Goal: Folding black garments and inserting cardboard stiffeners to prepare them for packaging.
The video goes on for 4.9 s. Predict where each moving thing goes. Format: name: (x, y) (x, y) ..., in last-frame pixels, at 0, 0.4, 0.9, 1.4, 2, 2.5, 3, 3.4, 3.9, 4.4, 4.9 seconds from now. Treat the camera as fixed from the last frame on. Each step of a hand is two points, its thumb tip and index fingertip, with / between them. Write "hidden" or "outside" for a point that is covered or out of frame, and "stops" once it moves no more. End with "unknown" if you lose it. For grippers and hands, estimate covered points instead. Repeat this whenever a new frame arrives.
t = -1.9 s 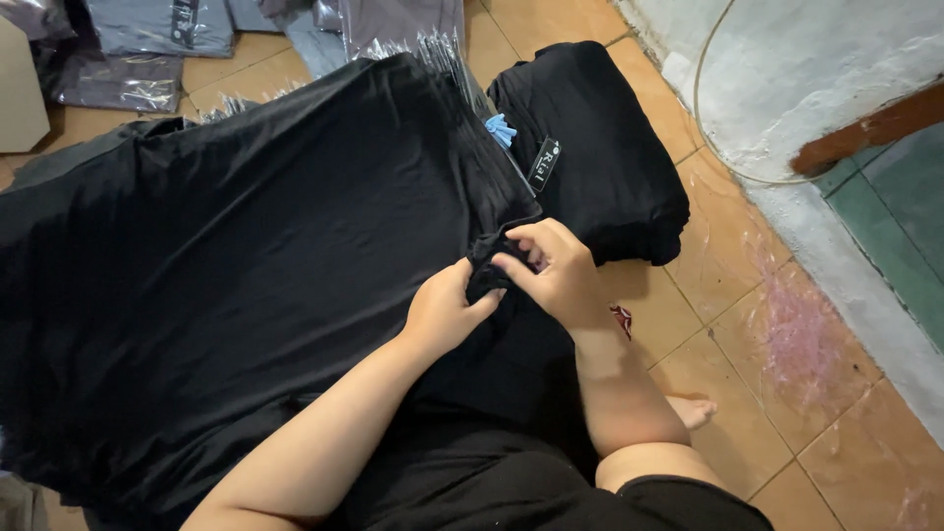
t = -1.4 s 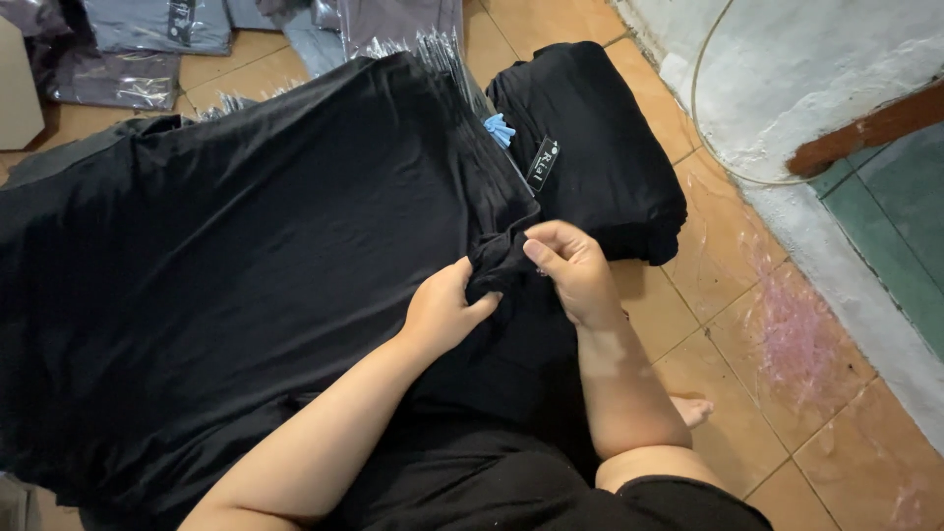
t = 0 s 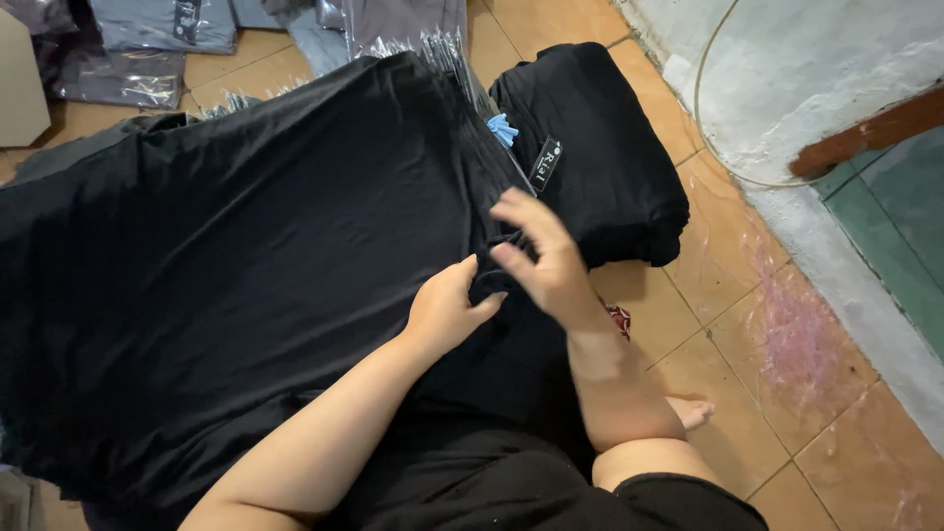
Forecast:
black long-sleeved shirt: (258, 277) (260, 277) (261, 278) (267, 280) (264, 282) (269, 278) (274, 277) (294, 263) (278, 284) (278, 267) (307, 260)
left hand: (499, 297)/(486, 282) (498, 299)/(481, 285) (497, 301)/(487, 279) (502, 295)/(489, 273) (501, 291)/(486, 280) (541, 408)/(575, 350) (318, 284)/(319, 234) (194, 325)/(127, 288) (245, 243)/(222, 196) (74, 231)/(10, 201) (81, 246)/(44, 207)
right hand: (498, 243)/(496, 214) (554, 210)/(547, 214) (480, 255)/(480, 251) (518, 255)/(522, 211) (510, 260)/(523, 230) (541, 273)/(536, 228) (546, 218)/(545, 180) (446, 241)/(463, 188) (271, 266)/(237, 233) (335, 105)/(334, 79) (402, 60)/(406, 45)

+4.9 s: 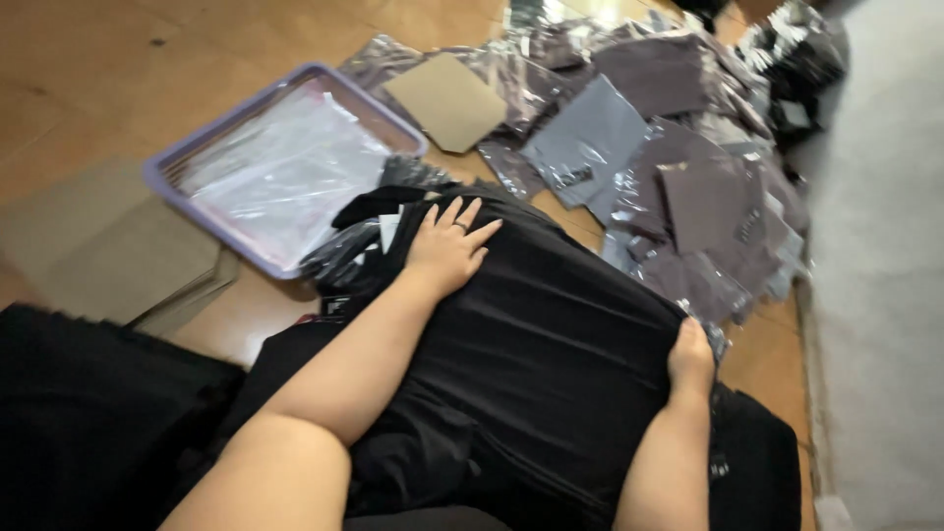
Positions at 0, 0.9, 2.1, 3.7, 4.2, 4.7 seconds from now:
black long-sleeved shirt: (524, 361) (525, 360) (526, 378) (527, 368) (534, 382) (534, 382)
left hand: (488, 250)/(501, 223) (486, 253)/(485, 210) (491, 257)/(496, 212) (454, 390)/(468, 345) (372, 339)/(382, 318) (207, 300)/(164, 275)
right hand: (686, 326)/(690, 319) (644, 299)/(653, 289) (606, 529)/(637, 493) (659, 278)/(694, 259) (552, 313)/(569, 280) (564, 323)/(588, 289)

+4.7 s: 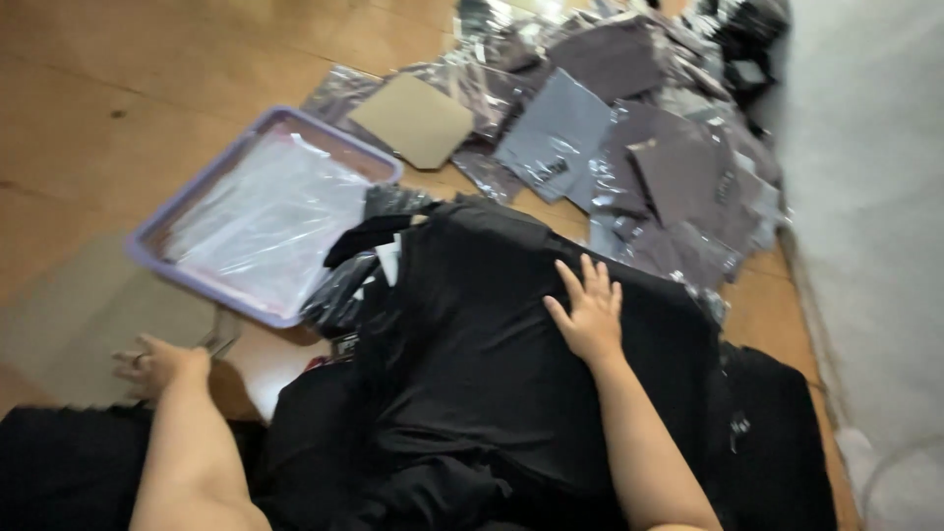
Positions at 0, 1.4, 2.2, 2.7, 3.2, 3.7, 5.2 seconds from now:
cardboard stiffener sheet: (103, 324) (106, 316) (240, 227) (273, 287) (475, 380) (648, 272) (508, 340)
left hand: (193, 356)/(143, 339) (159, 358)/(163, 364) (209, 325)/(205, 305) (244, 324)/(255, 310) (407, 427)/(424, 413) (376, 417)/(367, 423) (383, 471)/(384, 471)
right hand: (547, 302)/(563, 265) (550, 301)/(564, 265) (551, 304)/(565, 268) (553, 304)/(565, 268) (547, 390)/(580, 369) (683, 405)/(698, 383) (523, 398)/(526, 367)

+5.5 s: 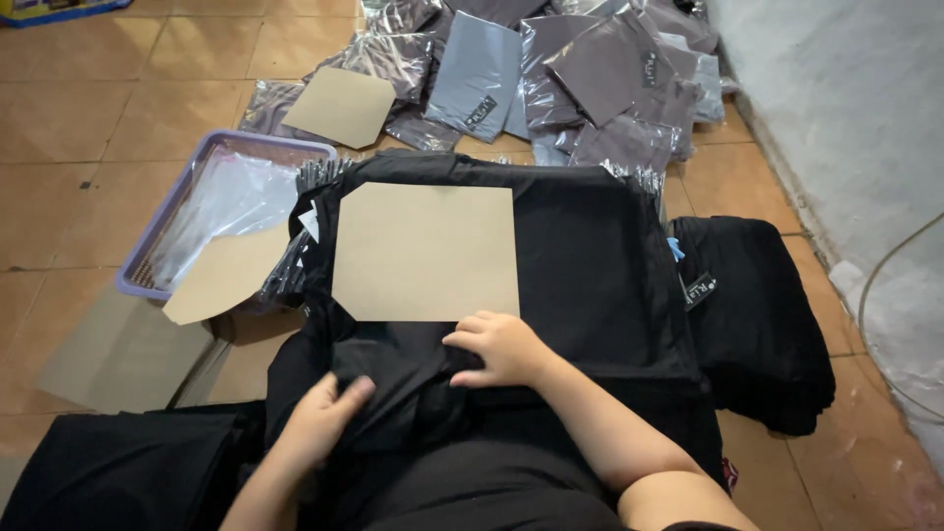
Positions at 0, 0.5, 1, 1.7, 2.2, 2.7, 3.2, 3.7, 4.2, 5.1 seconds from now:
black long-sleeved shirt: (501, 317) (495, 328) (503, 345) (492, 291) (479, 295) (489, 346) (475, 344) (446, 318) (456, 339) (480, 315)
left hand: (361, 389)/(363, 389) (314, 455)/(314, 461) (295, 472)/(282, 464) (409, 321)/(422, 279) (379, 320)/(410, 271) (406, 393)/(416, 327) (392, 313)/(363, 265) (391, 314)/(366, 259) (377, 307)/(379, 285) (355, 333)/(368, 335)
right hand: (455, 377)/(449, 337) (432, 407)/(452, 354) (574, 361)/(550, 336) (647, 280)/(648, 283) (644, 281)/(634, 283) (652, 314)/(661, 308) (464, 295)/(450, 291) (450, 151)/(448, 140) (587, 89)/(561, 51) (653, 319)/(636, 322)

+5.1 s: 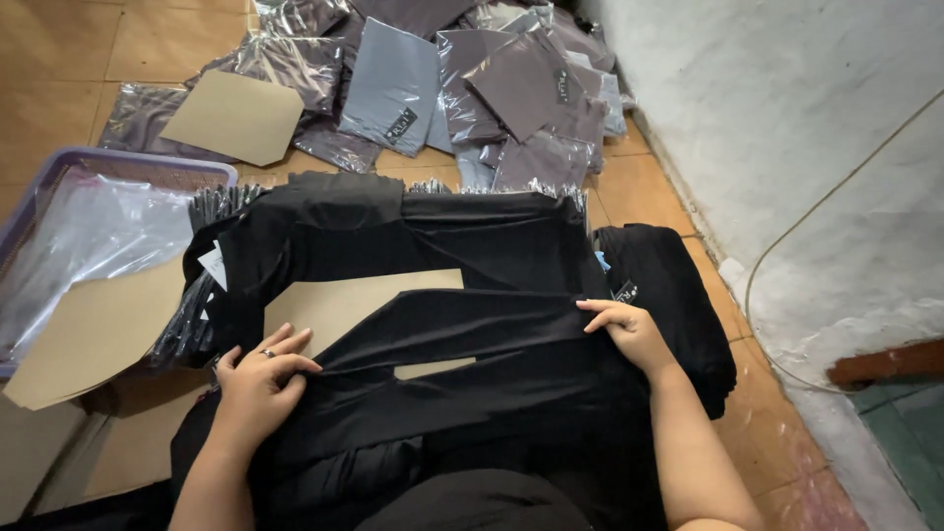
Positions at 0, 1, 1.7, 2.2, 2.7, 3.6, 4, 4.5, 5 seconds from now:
left hand: (302, 380)/(316, 380) (332, 326)/(323, 316) (351, 216)/(330, 222) (321, 250)/(328, 242) (303, 349)/(309, 344) (298, 351)/(304, 352) (306, 353)/(307, 343) (314, 361)/(317, 347) (306, 369)/(321, 358)
right hand: (609, 327)/(593, 333) (487, 277)/(480, 271) (453, 271)/(456, 271) (450, 278)/(459, 224) (500, 278)/(479, 255) (569, 291)/(574, 258) (536, 248)/(537, 232) (393, 205)/(397, 198) (723, 363)/(723, 350)

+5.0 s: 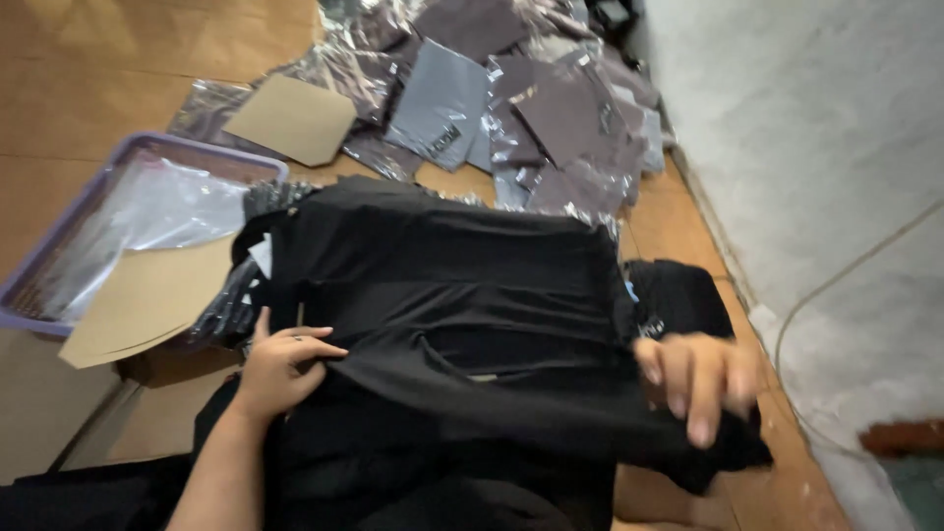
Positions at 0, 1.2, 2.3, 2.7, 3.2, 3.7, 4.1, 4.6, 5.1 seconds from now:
black long-sleeved shirt: (450, 361) (447, 358) (465, 349) (535, 335) (492, 336) (473, 328) stops
cardboard stiffener sheet: (481, 378) hidden (312, 355) (407, 330) (401, 331) hidden hidden hidden hidden
left hand: (319, 365)/(335, 356) (327, 352)/(329, 341) (315, 407)/(314, 301) (400, 367)/(399, 281) (406, 356)/(389, 274) (399, 351)/(403, 303) (389, 346)/(394, 292) (401, 288)/(390, 255) (382, 266)/(381, 263)
right hand: (740, 402)/(742, 389) (588, 315)/(591, 285) (629, 333)/(623, 318) (709, 309)/(684, 304) (627, 264)/(626, 235) (444, 316)/(425, 300) (398, 411)/(405, 347) (387, 412)/(374, 358) (389, 418)/(377, 365)

